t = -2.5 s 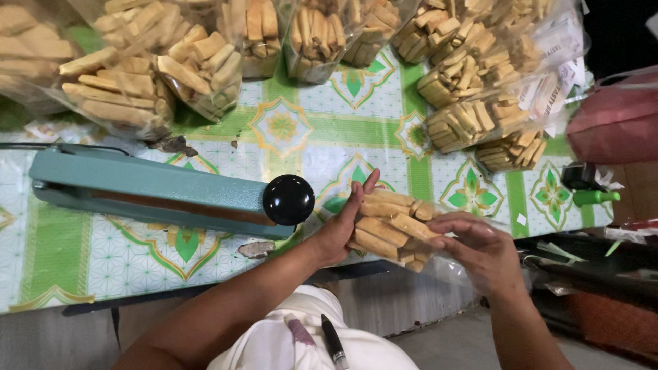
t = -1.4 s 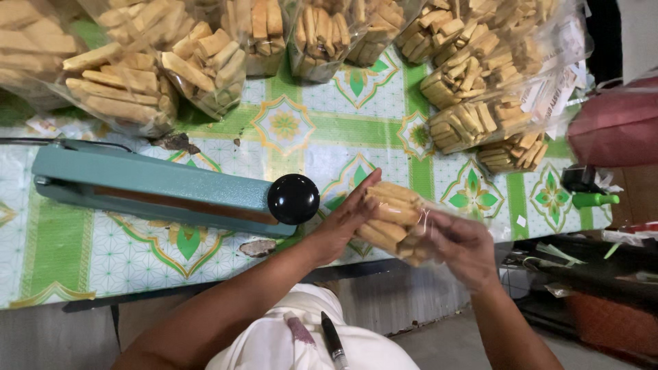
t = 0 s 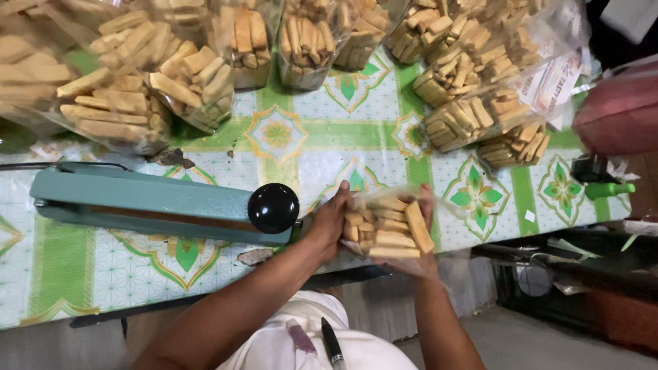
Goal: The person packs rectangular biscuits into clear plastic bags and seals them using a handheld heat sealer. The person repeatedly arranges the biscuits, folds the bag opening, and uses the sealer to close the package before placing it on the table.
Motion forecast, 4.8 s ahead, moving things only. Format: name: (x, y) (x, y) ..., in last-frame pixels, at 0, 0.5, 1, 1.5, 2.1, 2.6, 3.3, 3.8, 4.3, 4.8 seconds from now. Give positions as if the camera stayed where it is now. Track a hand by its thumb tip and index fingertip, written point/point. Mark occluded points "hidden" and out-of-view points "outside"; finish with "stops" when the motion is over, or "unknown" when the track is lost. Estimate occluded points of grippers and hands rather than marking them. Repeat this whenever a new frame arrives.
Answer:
clear plastic bag of biscuits: (389, 227) (373, 217) (371, 223) stops
left hand: (345, 182)/(360, 204) (367, 257)/(348, 179) (375, 259)/(349, 189) (367, 258)/(345, 189) (364, 253)/(352, 191) (363, 262)/(350, 188) (363, 259)/(351, 189) (365, 257)/(352, 188) (364, 262)/(354, 190) (363, 265)/(354, 192)
right hand: (368, 265)/(417, 192) (386, 250)/(393, 185) (413, 216)/(374, 185) (436, 246)/(442, 207) (387, 243)/(381, 230) (385, 228)/(384, 226) (390, 210)/(387, 204) (383, 229)/(384, 218) (378, 247)/(373, 243) (398, 237)/(397, 227)

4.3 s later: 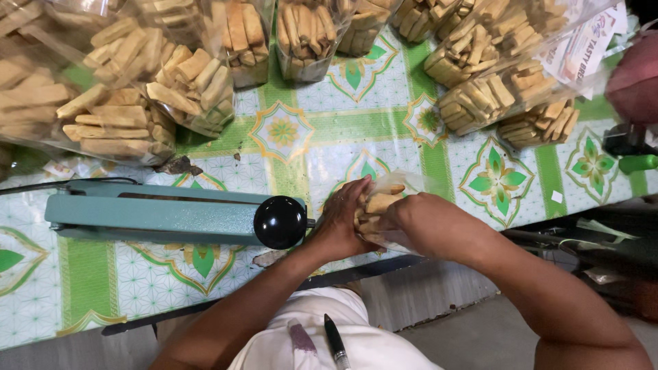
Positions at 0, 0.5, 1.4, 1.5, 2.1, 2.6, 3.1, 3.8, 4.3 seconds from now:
left hand: (381, 251)/(366, 179) (380, 255)/(365, 181) (360, 188)/(374, 181) (364, 191)/(373, 185) (354, 192)/(358, 189) (364, 193)/(368, 186) (354, 197)/(361, 197) (349, 194)/(360, 185) (352, 223)/(358, 220)
right hand: (395, 238)/(389, 233) (415, 230)/(413, 218) (411, 203)/(399, 198) (409, 204)/(399, 198) (404, 194)/(404, 189) (405, 205)/(420, 198) (410, 208)/(402, 207) (396, 200)/(385, 188) (407, 216)/(410, 215)

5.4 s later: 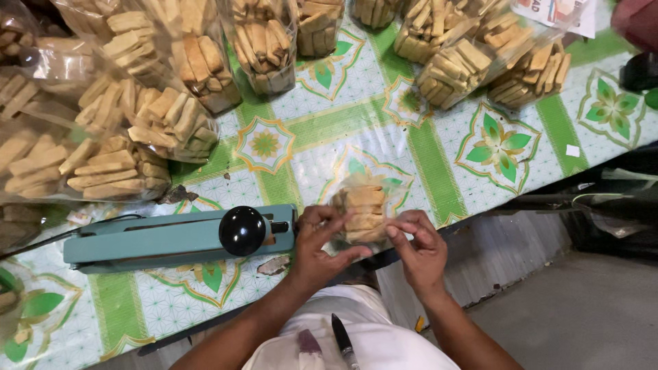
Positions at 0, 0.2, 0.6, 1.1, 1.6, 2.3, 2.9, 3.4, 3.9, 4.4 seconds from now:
left hand: (363, 250)/(352, 217) (362, 238)/(351, 213) (372, 250)/(335, 181) (374, 248)/(347, 191) (363, 244)/(324, 181) (376, 243)/(327, 179) (372, 243)/(342, 178) (375, 245)/(344, 177) (345, 197)/(360, 182) (340, 191)/(334, 186)
right hand: (386, 233)/(390, 223) (385, 239)/(395, 225) (380, 233)/(392, 206) (391, 226)/(395, 222) (405, 236)/(400, 222) (399, 223)/(391, 218) (390, 229)/(404, 223) (431, 194)/(422, 185) (406, 188)/(391, 178) (401, 177)/(398, 172)

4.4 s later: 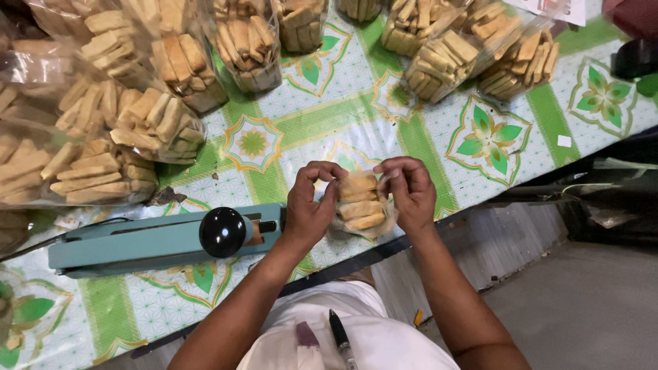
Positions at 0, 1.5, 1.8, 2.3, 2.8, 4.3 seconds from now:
left hand: (335, 186)/(328, 181) (339, 216)/(340, 211) (341, 216)/(342, 211) (376, 231)/(367, 203) (382, 213)/(381, 210) (377, 246)/(348, 171)
right hand: (395, 171)/(392, 166) (378, 222)/(380, 217) (380, 226)/(380, 217) (384, 218)/(392, 212) (385, 215)/(389, 212) (383, 216)/(385, 212)

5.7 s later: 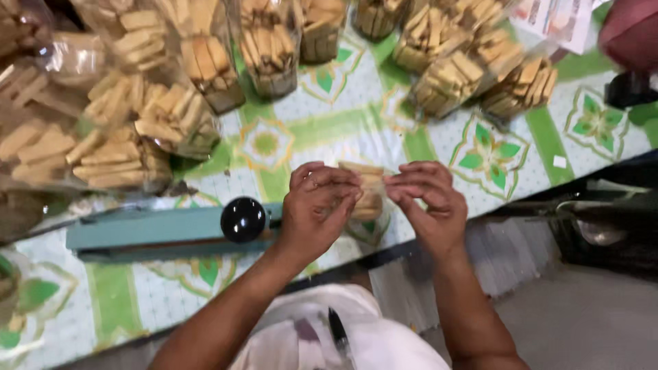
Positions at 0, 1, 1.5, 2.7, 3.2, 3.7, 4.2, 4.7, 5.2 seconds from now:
clear plastic bag of biscuits: (365, 193) (362, 204) (368, 211) (361, 218) (355, 220) (349, 223) (354, 215) (355, 217) (344, 261)
left hand: (352, 212)/(356, 205) (359, 218)/(360, 193) (357, 209)/(360, 204) (359, 216)/(359, 208) (358, 216)/(361, 168) (353, 217)/(368, 171) (351, 214)/(350, 202) (347, 206)/(346, 202) (339, 303)/(322, 208)
right hand: (391, 203)/(392, 198) (389, 214)/(396, 209) (390, 208)/(402, 203) (375, 222)/(377, 209) (371, 219)/(371, 211) (383, 212)/(357, 220) (368, 210)/(364, 199) (366, 209)/(367, 198) (355, 241)/(358, 229)

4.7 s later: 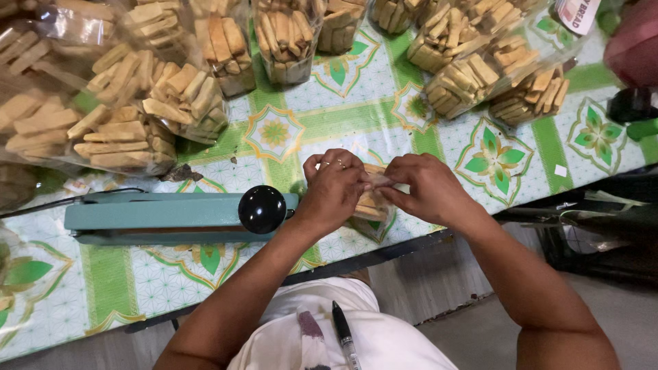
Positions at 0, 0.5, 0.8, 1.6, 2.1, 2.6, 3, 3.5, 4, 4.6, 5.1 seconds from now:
clear plastic bag of biscuits: (372, 200) (364, 245) (317, 258) (231, 269) stops
teal heat sealer with black knob: (184, 217) (184, 217) (184, 217) (184, 217) (157, 195) (196, 209) (193, 209) (175, 193) (173, 191) (179, 195) (173, 195)
left hand: (365, 189)/(364, 185) (356, 286)/(343, 189) (310, 281)/(303, 222) (219, 267)/(226, 244) (216, 264)/(222, 242) (216, 263)/(225, 237) (219, 262)/(224, 240) (193, 296)/(195, 254) (191, 285)/(213, 248) (210, 267)/(219, 242) (214, 266)/(214, 240)
right hand: (385, 193)/(386, 182) (379, 225)/(381, 213) (330, 208)/(327, 202) (239, 211)/(227, 187) (181, 173)/(183, 175) (240, 191)/(241, 184) (239, 194)/(245, 196) (232, 149)/(231, 143) (227, 150)/(231, 130) (230, 157)/(232, 125) (224, 156)/(222, 138)

